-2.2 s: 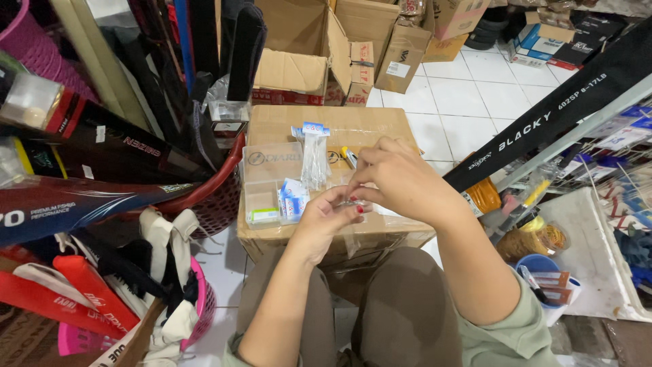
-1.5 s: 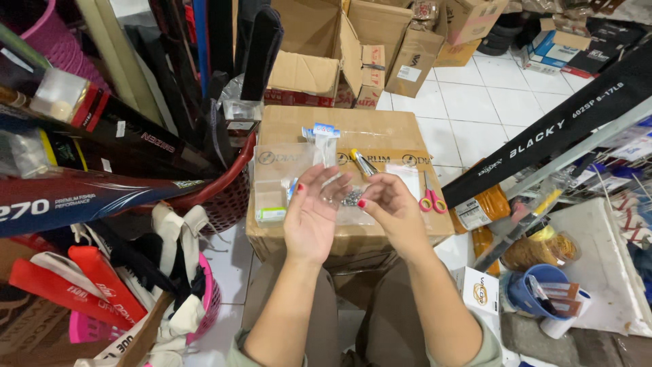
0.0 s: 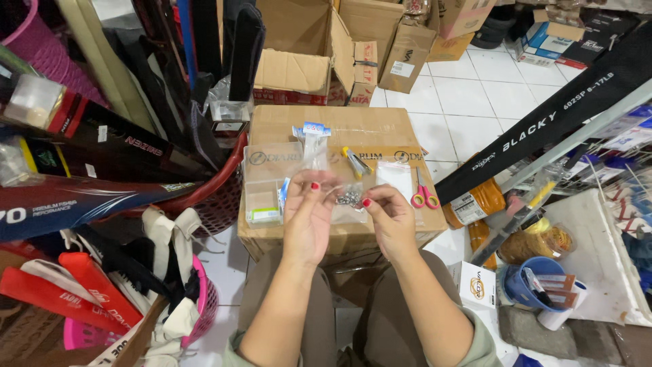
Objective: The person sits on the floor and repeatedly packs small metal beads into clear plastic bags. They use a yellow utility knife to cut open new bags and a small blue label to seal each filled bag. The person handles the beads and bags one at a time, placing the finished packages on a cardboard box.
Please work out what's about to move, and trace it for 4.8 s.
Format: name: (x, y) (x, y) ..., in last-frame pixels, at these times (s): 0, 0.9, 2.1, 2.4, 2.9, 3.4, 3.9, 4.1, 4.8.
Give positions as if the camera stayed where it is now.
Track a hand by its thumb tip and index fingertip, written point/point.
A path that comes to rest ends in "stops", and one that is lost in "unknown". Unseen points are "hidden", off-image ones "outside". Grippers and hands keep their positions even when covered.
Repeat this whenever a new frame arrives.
clear plastic sleeve bag: (341, 196) (339, 192) (333, 188) (334, 194) (331, 177) (328, 184) (327, 186) (320, 182) (334, 180)
left hand: (316, 186)/(314, 174) (349, 201)/(346, 194) (336, 187)/(334, 175) (312, 181)/(323, 170) (350, 199)/(344, 186) (340, 186)/(337, 179) (333, 184)/(328, 182) (329, 181)/(324, 182) (346, 193)/(335, 179)
right hand: (366, 200)/(370, 195) (362, 198)/(361, 180) (358, 198)/(353, 187) (361, 201)/(356, 191) (390, 200)/(363, 189) (357, 202)/(362, 184) (354, 204)/(349, 194) stops

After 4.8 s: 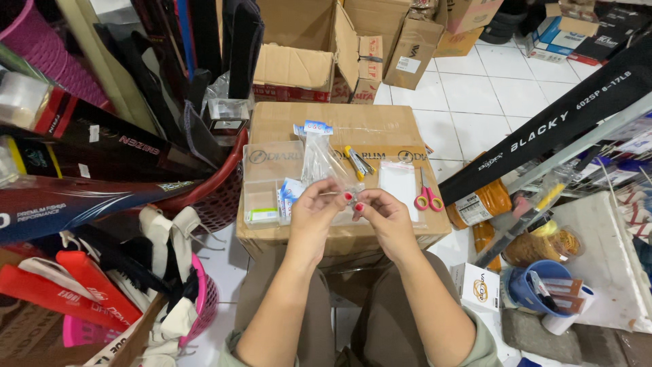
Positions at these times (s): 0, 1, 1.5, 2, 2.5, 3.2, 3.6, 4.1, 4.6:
clear plastic sleeve bag: (336, 181) (363, 202) (323, 213) (254, 208) (276, 208) (346, 229) (357, 237) (358, 239) (358, 225)
blue and white header label: hidden hidden hidden (287, 198) (312, 176) (365, 192) (374, 199) (367, 193) (366, 200)
left hand: (348, 195)/(337, 180) (359, 218)/(358, 206) (319, 201)/(317, 194) (251, 190)/(247, 185) (266, 188)/(264, 182) (351, 212)/(351, 205) (366, 220)/(359, 200) (360, 209)/(358, 208) (362, 214)/(359, 214)
right hand: (355, 204)/(355, 196) (366, 199)/(367, 195) (323, 210)/(328, 202) (295, 206)/(295, 196) (325, 173)/(321, 165) (362, 202)/(370, 179) (371, 206)/(381, 184) (371, 200)/(373, 192) (369, 207)/(365, 191)

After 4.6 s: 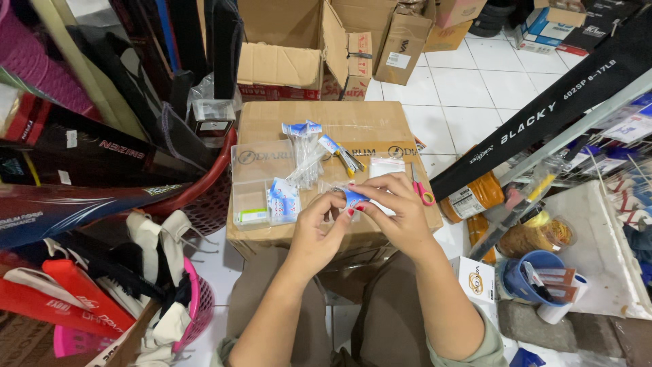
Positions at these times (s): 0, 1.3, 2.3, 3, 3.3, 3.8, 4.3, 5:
clear plastic sleeve bag: (346, 222) (350, 224) (333, 209) (328, 210) (353, 218) (357, 217) (368, 216) (331, 210)
blue and white header label: (354, 197) (360, 202) (342, 190) (337, 190) (362, 203) (363, 200) (374, 205) (338, 189)
yellow and metal stapler: (349, 161) (349, 161) (349, 161) (376, 155) (385, 174) (375, 184) (401, 178) (373, 185)
left hand: (350, 211)/(346, 211) (356, 208)/(353, 203) (332, 198)/(332, 195) (326, 198)/(324, 198) (350, 211)/(352, 212) (351, 205)/(355, 207) (367, 212)/(371, 215) (330, 189)/(329, 184)
right hand: (356, 203)/(352, 188) (365, 202)/(361, 197) (383, 156)/(384, 147) (372, 166)/(357, 151) (391, 155)/(381, 172) (373, 161)/(358, 190) (381, 162)/(375, 196) (340, 190)/(345, 188)

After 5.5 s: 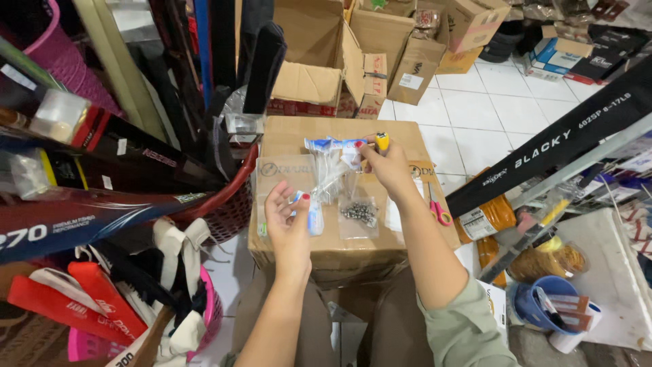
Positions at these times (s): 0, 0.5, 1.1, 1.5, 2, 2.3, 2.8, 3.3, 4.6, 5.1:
clear plastic sleeve bag: (351, 178) (335, 169) hidden hidden hidden hidden hidden hidden hidden hidden
blue and white header label: (352, 149) (335, 145) hidden hidden hidden hidden hidden hidden hidden hidden
yellow and metal stapler: (382, 144) (353, 138) (383, 165) (385, 181) stops
clear plastic sleeve bag: hidden hidden hidden hidden hidden (417, 217) (409, 181) (357, 193) (363, 205) (366, 212)
left hand: (308, 196)/(284, 184) (339, 206)/(330, 193) (356, 206)/(344, 185) (322, 191)/(318, 182) (280, 192)/(277, 187) (284, 192)/(280, 188) (334, 195)/(334, 182) (336, 191)/(337, 185) (362, 215)/(352, 192) (377, 228)/(368, 204)
right hand: (360, 147)/(360, 144) (346, 146)/(351, 144) (379, 178)/(385, 162) (371, 194)/(370, 186) (351, 186)/(348, 182) (411, 204)/(411, 190) (422, 181)/(427, 152) (376, 189)/(375, 174) (383, 195)/(379, 189) (378, 203)/(376, 202)

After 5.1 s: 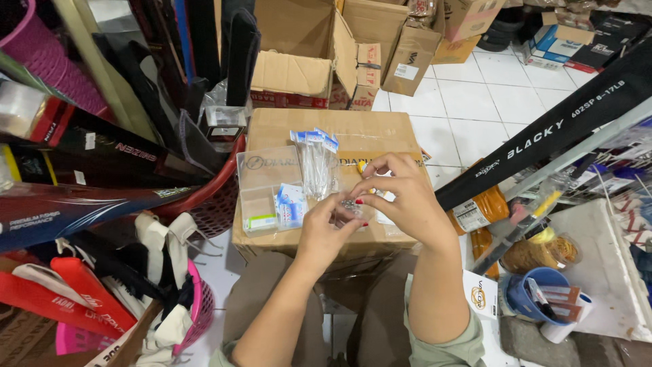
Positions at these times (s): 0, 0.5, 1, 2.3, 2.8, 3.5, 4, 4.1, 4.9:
clear plastic sleeve bag: (348, 206) (348, 207) (321, 192) (300, 194) (268, 179) (277, 178) stops
left hand: (362, 221)/(352, 197) (370, 218)/(359, 196) (300, 183)/(303, 170) (268, 197)/(278, 168) (300, 189)/(295, 184) (310, 190)/(291, 173) (302, 194)/(304, 188) (302, 194)/(302, 189) (275, 185)/(282, 172)
right hand: (359, 197)/(357, 195) (355, 198)/(347, 194) (347, 200)/(342, 192) (348, 194)/(346, 187) (354, 190)/(358, 176) (365, 218)/(369, 217) (368, 219)/(372, 217) (367, 215)/(371, 213) (371, 196)/(366, 191)

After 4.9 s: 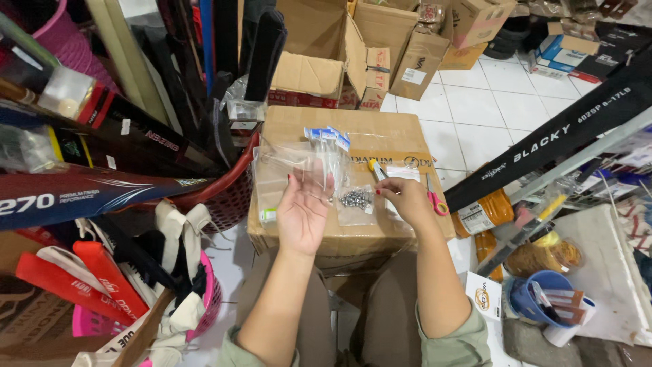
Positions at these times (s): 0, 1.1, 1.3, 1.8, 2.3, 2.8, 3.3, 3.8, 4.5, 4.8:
clear plastic sleeve bag: (297, 171) (356, 198) (365, 190) (359, 199) (333, 198) (340, 191) (341, 192) (358, 183) (354, 173) (354, 175)
left hand: (292, 178)/(300, 165) (359, 193)/(359, 190) (369, 195)/(368, 192) (358, 193)/(354, 183) (313, 183)/(320, 169) (317, 183)/(321, 167) (319, 180)/(321, 171) (372, 198)/(367, 183) (366, 187)/(366, 176) (353, 184)/(353, 171)
right hand: (382, 193)/(377, 188) (371, 186)/(368, 176) (368, 159)/(361, 156) (349, 172)/(337, 162) (358, 199)/(360, 194) (374, 196)/(375, 192) (375, 206)/(379, 190) (396, 193)/(397, 189) (385, 198)/(391, 188) (380, 201)/(384, 188)

